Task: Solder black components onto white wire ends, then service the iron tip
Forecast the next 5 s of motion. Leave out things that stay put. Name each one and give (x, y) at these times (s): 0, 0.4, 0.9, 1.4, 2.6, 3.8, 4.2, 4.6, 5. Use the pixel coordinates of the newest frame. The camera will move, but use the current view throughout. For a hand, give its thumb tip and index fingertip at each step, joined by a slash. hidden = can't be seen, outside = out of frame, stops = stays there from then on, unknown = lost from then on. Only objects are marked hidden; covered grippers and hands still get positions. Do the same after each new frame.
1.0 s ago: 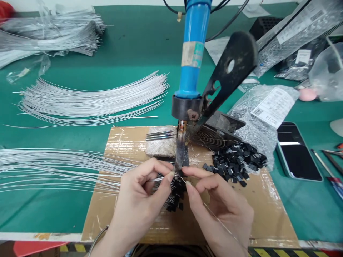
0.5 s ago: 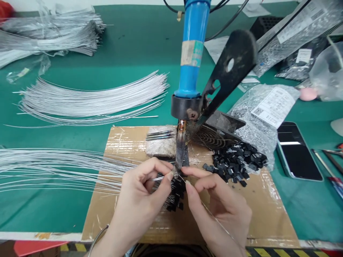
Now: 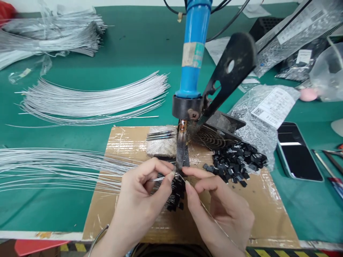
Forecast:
thin silver solder wire: (208, 211) (208, 212) (206, 210) (206, 211) (204, 212) (253, 183) (248, 182) hidden hidden
small bunch of white wires: hidden hidden hidden hidden hidden hidden hidden (100, 119) (94, 114)
left hand: (172, 173)/(174, 182) (171, 173)/(173, 182) (172, 176)/(174, 184) (172, 175)/(174, 183) (172, 177)/(175, 184) (128, 121)/(128, 121) (127, 121)/(127, 115) (139, 121)/(135, 120) (116, 107)/(118, 109)
right hand: (191, 186)/(192, 199) (191, 186)/(191, 198) (190, 186)/(190, 197) (189, 186)/(191, 197) (188, 186)/(188, 195) (264, 175)/(237, 170) (250, 172)/(231, 171) (243, 171)/(228, 172) (241, 172)/(227, 172)

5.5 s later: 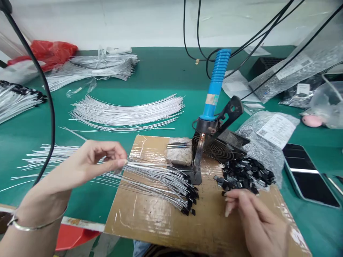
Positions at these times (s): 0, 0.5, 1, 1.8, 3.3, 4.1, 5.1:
thin silver solder wire: hidden (224, 221) (220, 221) (219, 224) (236, 213) (236, 213) (231, 208)
small bunch of white wires: (114, 157) (126, 183) (129, 182) (131, 178) (137, 176) stops
left hand: (127, 160)/(121, 168) (146, 183)/(140, 195) (151, 185)/(145, 196) (188, 198)/(187, 211) (189, 194)/(185, 207) (192, 193)/(187, 205) (187, 192)/(187, 201)
right hand: (238, 193)/(227, 195) (194, 197)/(197, 212) (193, 200)/(194, 212) (199, 199)/(197, 215) (198, 196)/(193, 201) (199, 194)/(193, 198) (197, 192)/(193, 195)

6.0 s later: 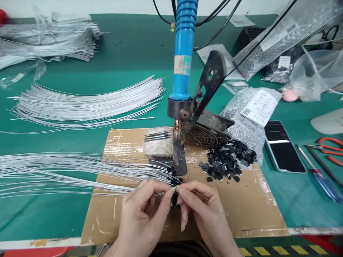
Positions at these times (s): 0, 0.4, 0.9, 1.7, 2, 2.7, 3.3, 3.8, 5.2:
thin silver solder wire: (213, 201) (216, 200) (227, 203) (220, 199) (213, 200) (208, 200) (197, 186) (206, 200) (205, 199)
small black component: (210, 179) (210, 179) (209, 179) (192, 183) (182, 182) (177, 184) (177, 180) (175, 171) (173, 169)
left hand: (170, 189)/(172, 199) (170, 188)/(172, 197) (169, 185)/(170, 187) (168, 185)/(168, 192) (170, 185)/(170, 191) (173, 187)/(173, 194) (172, 180)/(172, 188) (172, 173)/(172, 179) (171, 169)/(171, 176)
right hand: (181, 190)/(176, 195) (182, 188)/(175, 192) (211, 180)/(213, 178) (194, 179)/(189, 179) (185, 181)/(180, 179) (180, 183)/(176, 180) (201, 182)/(194, 166) (191, 181)/(194, 195) (188, 180)/(193, 195)

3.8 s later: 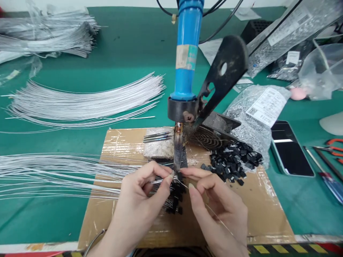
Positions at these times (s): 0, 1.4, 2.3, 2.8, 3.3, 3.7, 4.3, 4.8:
small bunch of white wires: (99, 188) (96, 189) (95, 189) (94, 190) stops
right hand: (193, 186)/(197, 202) (190, 185)/(196, 202) (190, 185)/(193, 202) (189, 186)/(191, 201) stops

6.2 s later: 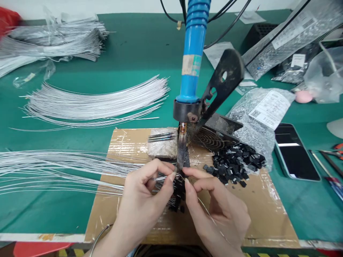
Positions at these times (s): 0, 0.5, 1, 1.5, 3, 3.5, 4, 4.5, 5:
thin silver solder wire: (204, 206) (203, 208) (203, 207) (203, 208) (203, 208) (229, 209) (252, 187) (259, 202) (261, 206)
small bunch of white wires: hidden hidden hidden hidden hidden hidden hidden (107, 120) (87, 115)
left hand: (174, 175)/(176, 182) (173, 176)/(175, 183) (173, 175)/(177, 182) (173, 176)/(176, 183) (172, 177)/(176, 184) (168, 177)/(170, 185) (126, 139)/(130, 137) (137, 123)/(132, 126) (106, 108)/(107, 111)
right hand: (190, 185)/(190, 196) (189, 185)/(188, 195) (189, 184)/(188, 193) (189, 184)/(188, 193) (189, 184)/(188, 193) (209, 180)/(209, 184) (256, 177)/(239, 177) (242, 176)/(231, 178) (240, 175)/(231, 177)

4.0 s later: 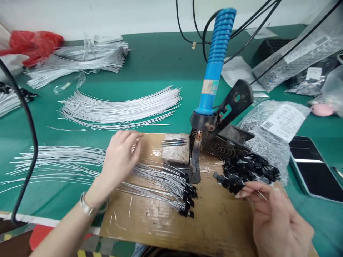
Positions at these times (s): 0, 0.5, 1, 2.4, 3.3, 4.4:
thin silver solder wire: (265, 199) (274, 216) (277, 221) (224, 213) (226, 203) (239, 221)
small bunch of white wires: hidden (126, 124) (113, 119) (111, 177) (124, 179) (128, 179)
left hand: (142, 141)/(146, 140) (151, 127)/(146, 130) (129, 113)/(129, 116) (164, 192)/(156, 206) (184, 192)/(181, 206) (188, 196)/(184, 209)
right hand: (270, 189)/(252, 187) (254, 186)/(243, 188) (253, 186)/(242, 187) (193, 196)/(197, 210) (225, 189)/(201, 192) (197, 199)/(192, 205)

